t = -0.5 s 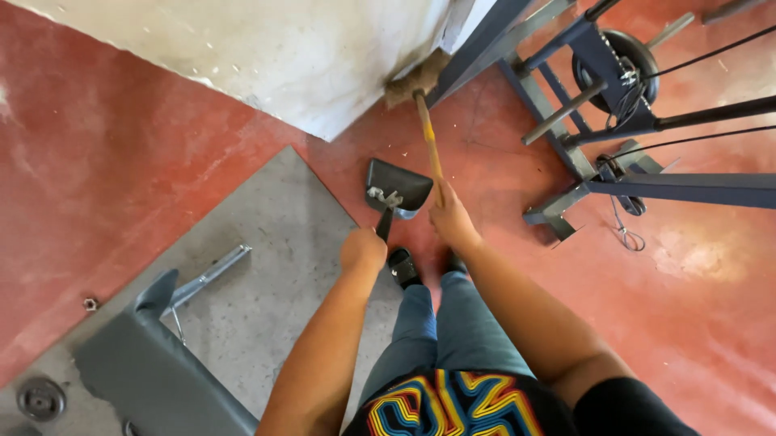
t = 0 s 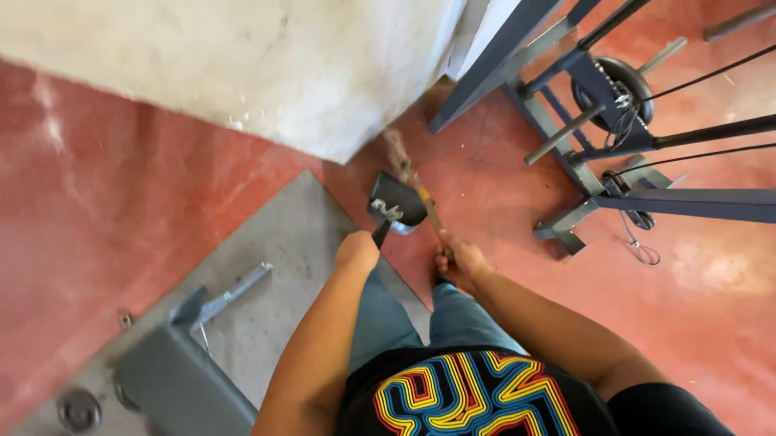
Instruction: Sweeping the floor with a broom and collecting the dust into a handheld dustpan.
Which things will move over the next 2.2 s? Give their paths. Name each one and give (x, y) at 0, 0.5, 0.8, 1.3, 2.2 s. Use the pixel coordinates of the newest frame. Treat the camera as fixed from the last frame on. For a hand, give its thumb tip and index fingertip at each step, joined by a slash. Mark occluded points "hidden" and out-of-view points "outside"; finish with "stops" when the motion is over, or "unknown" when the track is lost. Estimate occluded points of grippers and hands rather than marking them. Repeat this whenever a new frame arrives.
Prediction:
wooden-handled broom: (418, 190) (411, 140) (428, 113) (403, 165) (474, 225)
black long-handled dustpan: (395, 205) (371, 159) (368, 139) (370, 148) (427, 208)
left hand: (366, 242)/(367, 248) (327, 190)/(330, 196) (317, 175)/(323, 182) (320, 180)/(326, 188) (371, 235)/(375, 236)
right hand: (447, 229)/(443, 244) (397, 210)/(398, 211) (394, 161)/(401, 161) (399, 220)/(400, 228) (474, 283)/(482, 276)

